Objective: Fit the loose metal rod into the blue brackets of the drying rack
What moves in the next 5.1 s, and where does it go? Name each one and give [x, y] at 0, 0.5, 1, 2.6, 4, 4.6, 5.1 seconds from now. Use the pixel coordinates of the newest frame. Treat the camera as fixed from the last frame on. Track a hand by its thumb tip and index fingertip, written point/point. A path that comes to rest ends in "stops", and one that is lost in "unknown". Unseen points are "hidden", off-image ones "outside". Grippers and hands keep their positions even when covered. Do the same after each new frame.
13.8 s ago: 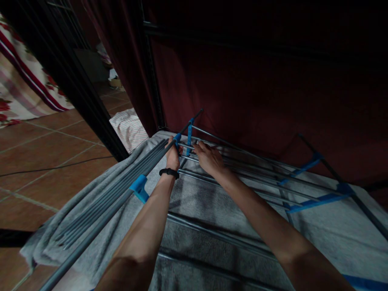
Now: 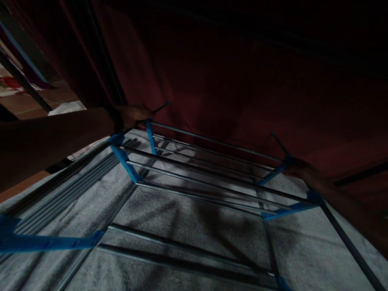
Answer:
metal drying rack with blue brackets: [200, 192] [204, 209] [202, 199] [201, 195] [195, 192] [198, 190] [198, 189]
right hand: [284, 166]/[282, 159] [301, 152]/[298, 147] [197, 236]/[181, 233] [180, 190]/[177, 187] [187, 189]/[184, 184] [208, 198]/[201, 187] [273, 214]/[276, 208]

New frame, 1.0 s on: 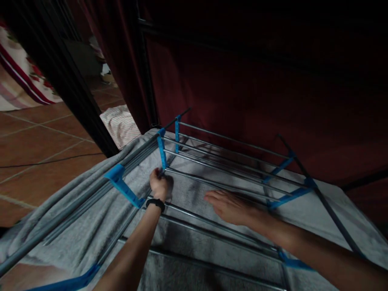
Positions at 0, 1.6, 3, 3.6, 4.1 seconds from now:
metal drying rack with blue brackets: [215, 184] [215, 181] [210, 178] stops
left hand: [163, 176]/[159, 171] [167, 161]/[168, 161] [165, 164]/[162, 160] [189, 169]/[190, 165] [189, 169]/[190, 165]
right hand: [214, 204]/[202, 202] [199, 175]/[195, 173] [204, 175]/[201, 172] [221, 182]/[216, 174] [276, 201]/[278, 197]

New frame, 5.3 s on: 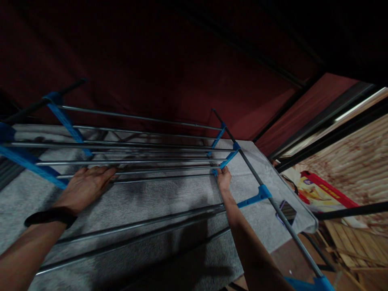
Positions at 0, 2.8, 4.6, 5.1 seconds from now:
left hand: [114, 178]/[117, 171] [152, 182]/[158, 178] [69, 194]/[72, 181] [84, 196]/[90, 182]
right hand: [219, 168]/[219, 169] [212, 176]/[214, 173] [212, 177]/[215, 177] [213, 177]/[217, 176]

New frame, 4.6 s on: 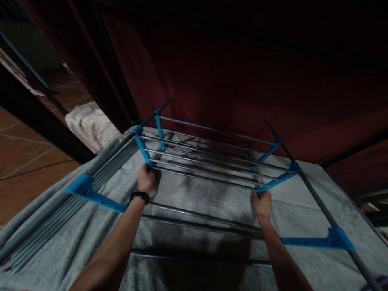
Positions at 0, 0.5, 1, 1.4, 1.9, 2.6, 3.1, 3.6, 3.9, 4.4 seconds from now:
metal drying rack with blue brackets: [206, 178] [207, 178] [207, 181] [208, 193] [208, 193] [208, 193] [210, 189] [210, 188] [212, 186] [212, 186]
thin metal rod: [197, 259] [197, 259] [197, 259] [197, 259] [197, 259] [197, 259] [197, 259] [197, 259] [206, 265] [203, 282]
thin metal rod: [200, 226] [200, 226] [200, 226] [202, 241] [204, 239] [206, 244] [207, 241] [209, 242] [211, 242] [212, 240]
left hand: [151, 171]/[153, 163] [157, 175]/[161, 166] [158, 177]/[157, 169] [190, 238]/[199, 226] [184, 230]/[197, 222] [189, 231]/[197, 223] [127, 221]/[128, 214] [129, 227]/[131, 217] [166, 266]/[176, 250] [156, 290]/[175, 275]
right hand: [254, 192]/[258, 193] [255, 192]/[260, 193] [257, 196]/[264, 191] [235, 234]/[232, 223] [232, 234]/[226, 227] [224, 235]/[217, 226] [225, 236]/[217, 227] [225, 236]/[218, 226] [225, 235]/[218, 227] [226, 233]/[219, 225]

